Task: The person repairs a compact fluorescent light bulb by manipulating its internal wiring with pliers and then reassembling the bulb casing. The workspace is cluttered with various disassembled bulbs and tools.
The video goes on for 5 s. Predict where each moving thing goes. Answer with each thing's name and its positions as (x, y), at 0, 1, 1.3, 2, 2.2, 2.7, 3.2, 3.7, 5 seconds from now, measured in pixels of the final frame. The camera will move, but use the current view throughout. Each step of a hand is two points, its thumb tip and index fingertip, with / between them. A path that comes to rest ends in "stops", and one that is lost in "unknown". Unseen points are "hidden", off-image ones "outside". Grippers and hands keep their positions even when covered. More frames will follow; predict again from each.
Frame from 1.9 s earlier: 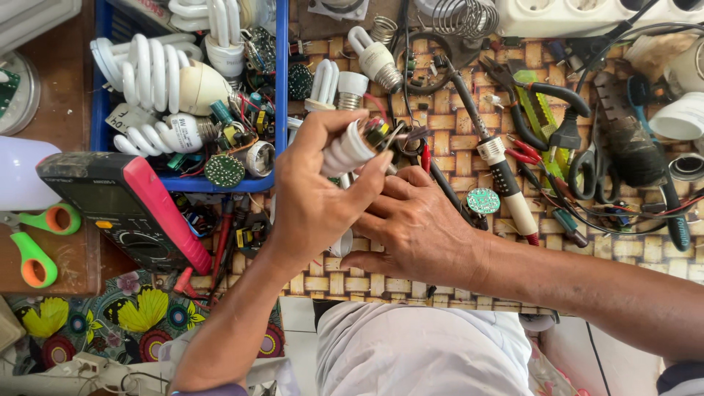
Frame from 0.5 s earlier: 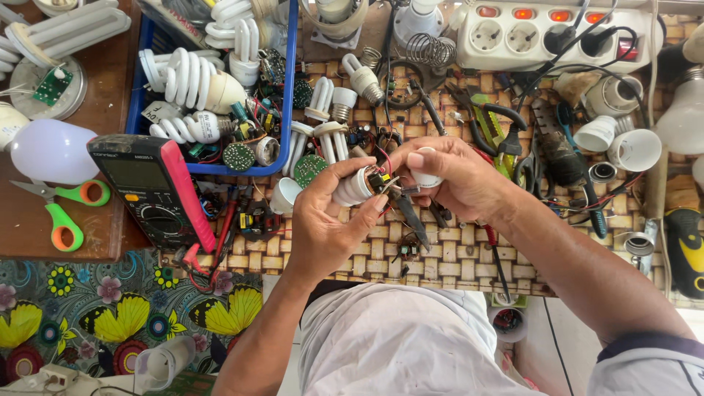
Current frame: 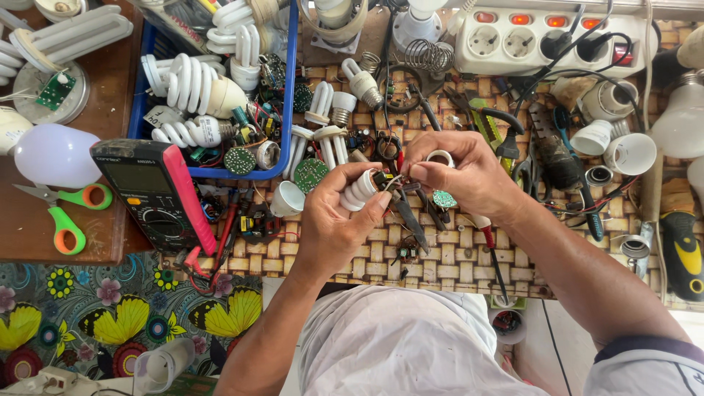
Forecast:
small white spiral CFL bulb with circuit board: (362, 190) (357, 187) (346, 182) (355, 188) (360, 193) (360, 195) (359, 198) (353, 189) (357, 190)
white vented plastic bulb casing: (439, 164) (425, 146) (415, 154) (433, 169) (430, 171) (428, 168) (425, 169) (417, 164) (403, 156)
left hand: (385, 198)/(375, 168) (385, 196)/(366, 166) (375, 190)/(356, 164) (375, 192)/(367, 166) (383, 200)/(377, 173) (384, 203)/(380, 177) (382, 207)/(377, 183) (376, 195)/(370, 173) (383, 191)/(361, 169)
right hand: (413, 174)/(409, 173) (440, 141)/(414, 123) (422, 162)/(407, 133) (399, 171)/(393, 156) (402, 176)/(396, 171) (402, 178)/(401, 172) (400, 180)/(404, 172) (410, 154)/(392, 147) (420, 150)/(402, 135)

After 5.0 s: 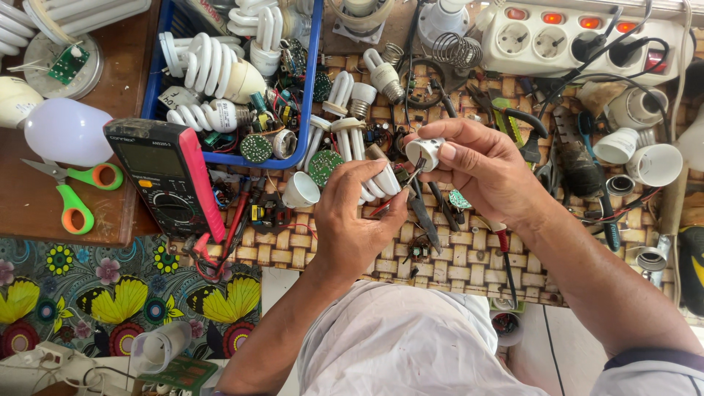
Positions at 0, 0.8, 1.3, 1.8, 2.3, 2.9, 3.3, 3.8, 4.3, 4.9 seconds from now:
small white spiral CFL bulb with circuit board: (376, 186) (369, 196) (373, 199) (375, 200) (384, 197) (378, 193) (376, 191) stops
white vented plastic bulb casing: (425, 153) (443, 154) (454, 164) (442, 172) (432, 173) (426, 177) (421, 177) (415, 182) (414, 180) (410, 180)
left hand: (402, 188)/(383, 165) (395, 203)/(374, 175) (400, 208)/(377, 179) (401, 210)/(380, 180) (407, 207)/(389, 175) (406, 202)/(389, 176) (402, 200)/(387, 174) (399, 196)/(383, 171) (400, 193)/(389, 162) (396, 195)/(387, 163)
right hand: (443, 148)/(425, 131) (463, 135)/(419, 142) (465, 143)/(423, 168) (464, 155)/(420, 162) (443, 181)/(418, 159) (433, 189)/(413, 161) (423, 200)/(410, 164) (411, 205)/(404, 166) (412, 198)/(406, 157) (416, 192)/(406, 157)

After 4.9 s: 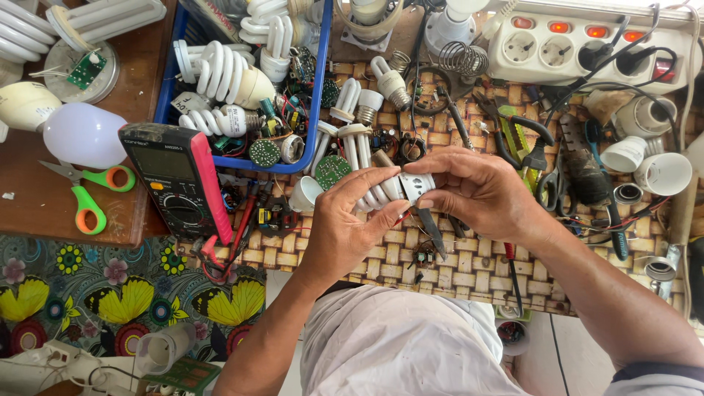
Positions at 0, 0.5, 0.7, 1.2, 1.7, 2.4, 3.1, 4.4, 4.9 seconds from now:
small white spiral CFL bulb with circuit board: (381, 194) (387, 192) (390, 193) (387, 191) (394, 195) (408, 172) (418, 192) (419, 182) (422, 187)
white vented plastic bulb casing: (417, 187) (420, 184) (423, 183) (422, 182) (427, 186) (423, 156) (436, 159) stops
left hand: (403, 202)/(395, 170) (412, 204)/(400, 165) (413, 206)/(401, 164) (411, 201)/(400, 163) (418, 204)/(407, 163) (424, 178)/(403, 142) (421, 185)/(423, 157) (433, 179)/(421, 151) (426, 186)/(423, 155)
right hand: (423, 199)/(413, 165) (426, 197)/(417, 167) (425, 197)/(418, 167) (425, 198)/(419, 165) (429, 194)/(422, 168) (432, 182)/(433, 136) (445, 171)/(422, 145) (459, 145)/(419, 139) (446, 168)/(423, 141)

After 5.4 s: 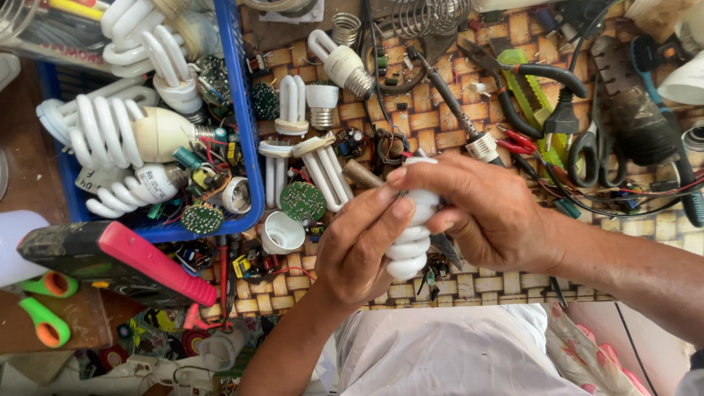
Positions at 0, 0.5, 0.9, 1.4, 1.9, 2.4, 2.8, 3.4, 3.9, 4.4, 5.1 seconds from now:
small white spiral CFL bulb with circuit board: (409, 242) (407, 237) (405, 224) (406, 220) (405, 218) (406, 219) (408, 219) (408, 217) (412, 220) (414, 217) (408, 236)
white vented plastic bulb casing: (420, 176) (420, 189) (419, 172) (420, 169) (422, 167) (424, 168) (425, 168) (428, 163) (430, 170) (431, 167) (421, 184)
left hand: (413, 226)/(399, 206) (406, 229)/(397, 194) (429, 212)/(395, 180) (435, 204)/(395, 175) (435, 205)/(394, 172) (445, 207)/(394, 175) (447, 210)/(395, 175) (416, 207)/(394, 173) (427, 215)/(397, 176) (415, 215)/(401, 175) (412, 224)/(400, 186)
right hand: (443, 221)/(403, 169) (441, 200)/(400, 165) (442, 160)/(396, 159) (439, 153)/(395, 153) (437, 150)/(395, 151) (438, 149)/(395, 155) (437, 147)/(398, 157) (438, 150)/(399, 142) (433, 156)/(404, 166) (432, 156)/(406, 166) (422, 214)/(400, 161)

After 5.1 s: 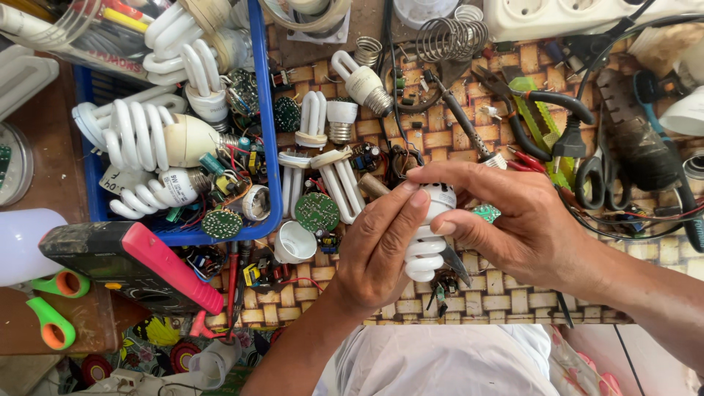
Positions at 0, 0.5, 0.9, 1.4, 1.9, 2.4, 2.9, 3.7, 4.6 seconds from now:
small white spiral CFL bulb with circuit board: (425, 247) (424, 231) (423, 220) (414, 205) (405, 194) (403, 194) (404, 199) (419, 227) (428, 228)
white vented plastic bulb casing: (438, 198) (440, 187) (437, 183) (434, 181) (432, 176) (430, 175) (429, 181) (431, 182) (443, 182)
left hand: (428, 237)/(418, 199) (420, 216)/(417, 178) (411, 207)/(414, 160) (425, 210)/(424, 164) (422, 207)/(415, 158) (427, 209)/(415, 156) (427, 212)/(416, 162) (422, 220)/(419, 174) (426, 223)/(431, 163)
right hand: (439, 227)/(418, 176) (449, 212)/(432, 162) (447, 209)/(435, 160) (439, 220)/(436, 174) (444, 204)/(433, 175) (458, 192)/(431, 177) (460, 196)/(424, 185) (443, 208)/(416, 183) (437, 212)/(426, 183)

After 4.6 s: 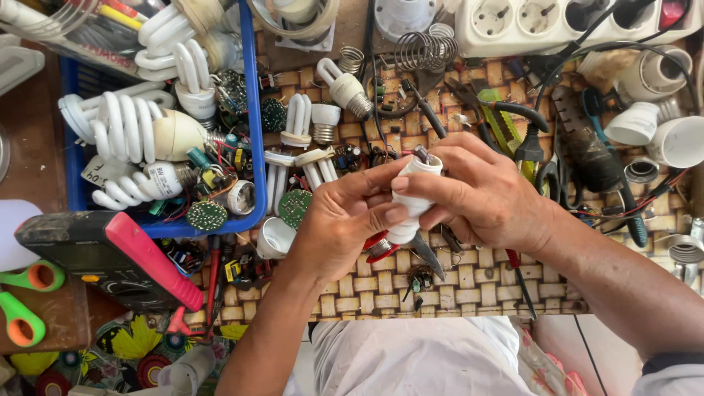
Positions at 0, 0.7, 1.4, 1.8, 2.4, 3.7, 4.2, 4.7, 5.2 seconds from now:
small white spiral CFL bulb with circuit board: (405, 221) (397, 229) (394, 193) (375, 191) (378, 188) (392, 198) (390, 216) (398, 212) (395, 211)
white vented plastic bulb casing: (419, 178) (409, 184) (416, 166) (414, 171) (414, 172) (411, 165) (407, 176) (415, 167) (412, 174)
left hand: (403, 216)/(408, 162) (398, 223)/(394, 169) (412, 198)/(413, 160) (408, 200)/(391, 152) (410, 201)/(386, 158) (378, 198)/(383, 152) (395, 191)/(396, 163) (400, 191)/(402, 167) (397, 188)/(398, 153)
right hand: (413, 207)/(404, 179) (409, 228)/(392, 189) (438, 196)/(405, 171) (441, 187)/(425, 184) (429, 186)/(424, 158) (416, 183)/(408, 152) (412, 207)/(386, 170) (417, 193)/(391, 167) (418, 200)/(395, 166)

